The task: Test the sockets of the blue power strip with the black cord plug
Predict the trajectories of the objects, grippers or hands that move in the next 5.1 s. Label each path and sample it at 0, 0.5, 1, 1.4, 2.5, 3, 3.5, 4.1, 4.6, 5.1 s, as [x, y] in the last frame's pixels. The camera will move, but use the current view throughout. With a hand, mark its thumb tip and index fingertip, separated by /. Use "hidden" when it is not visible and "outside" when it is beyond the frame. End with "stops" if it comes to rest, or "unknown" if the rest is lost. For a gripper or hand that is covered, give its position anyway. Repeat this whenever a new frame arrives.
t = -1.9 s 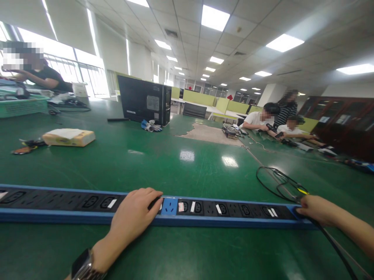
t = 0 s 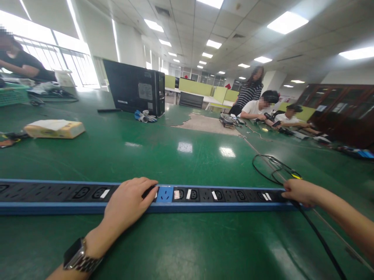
black power cord with plug: [289, 197] [289, 198] [288, 197] [288, 197] hidden hidden [282, 187] [256, 196] stops

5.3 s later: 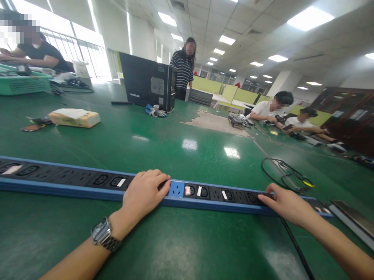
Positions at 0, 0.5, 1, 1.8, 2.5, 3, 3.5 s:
black power cord with plug: [264, 200] [265, 199] [260, 194] [221, 191] stops
right hand: [260, 195]/[267, 197] [260, 195]/[276, 203] [259, 187]/[266, 202] [218, 182]/[226, 192] stops

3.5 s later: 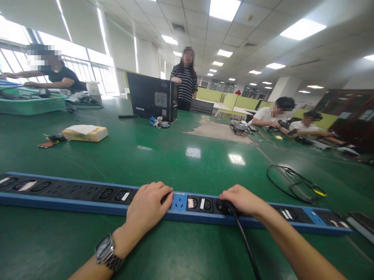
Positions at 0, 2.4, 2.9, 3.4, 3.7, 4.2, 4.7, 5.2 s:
right hand: [221, 197]/[231, 204] [218, 201]/[230, 211] [219, 201]/[230, 212] [218, 200]/[227, 213] [219, 198]/[226, 211] [219, 198]/[225, 209] [220, 198]/[226, 209] [220, 198]/[230, 207]

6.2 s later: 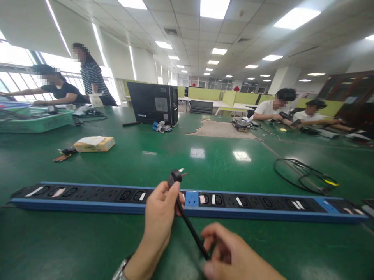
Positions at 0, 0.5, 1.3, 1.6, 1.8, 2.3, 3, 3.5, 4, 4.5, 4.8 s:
black power cord with plug: [175, 178] [187, 198] [189, 197] [194, 197] [194, 198] [193, 194] [144, 196] [151, 198] [152, 198] [138, 179] [164, 184]
left hand: [181, 183]/[179, 192] [190, 198]/[191, 193] [194, 196]/[194, 193] [197, 196]/[195, 195] [197, 197]/[195, 195] [198, 189]/[198, 185] [153, 194]/[154, 188] [156, 196]/[157, 193] [155, 197]/[156, 193] [142, 181]/[143, 172] [165, 185]/[167, 177]

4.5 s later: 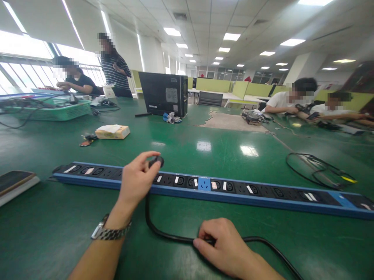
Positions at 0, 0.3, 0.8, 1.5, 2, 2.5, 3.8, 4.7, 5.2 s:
black power cord with plug: [156, 162] [179, 167] [248, 210] [342, 194] [337, 197] [334, 199] hidden [362, 199] [353, 209]
left hand: [161, 163]/[160, 155] [181, 167]/[182, 161] [249, 208]/[247, 200] [195, 198]/[195, 177] [194, 198]/[193, 176] [195, 201]/[194, 178] [185, 214]/[185, 188] [182, 213]/[185, 187] [190, 204]/[190, 181]
right hand: [196, 241]/[201, 246] [228, 244]/[236, 251] [244, 223]/[241, 197] [337, 188]/[338, 196] [337, 192]/[336, 199] [332, 193]/[333, 200] unknown

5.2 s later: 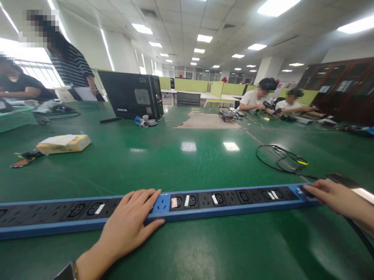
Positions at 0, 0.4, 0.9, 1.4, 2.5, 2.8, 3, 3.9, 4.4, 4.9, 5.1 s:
black power cord with plug: [307, 191] [307, 190] [301, 187] [301, 188] [302, 189] [302, 190] [302, 189] [293, 191] [290, 192] [297, 177] [277, 186]
right hand: [303, 185]/[310, 194] [302, 184]/[309, 194] [297, 181]/[306, 190] [296, 183]/[306, 190] [297, 186]/[307, 193] [296, 185]/[306, 192] [300, 181]/[310, 188] [289, 183]/[300, 192] [285, 186]/[297, 193] [289, 176]/[302, 184] [275, 181]/[287, 190]

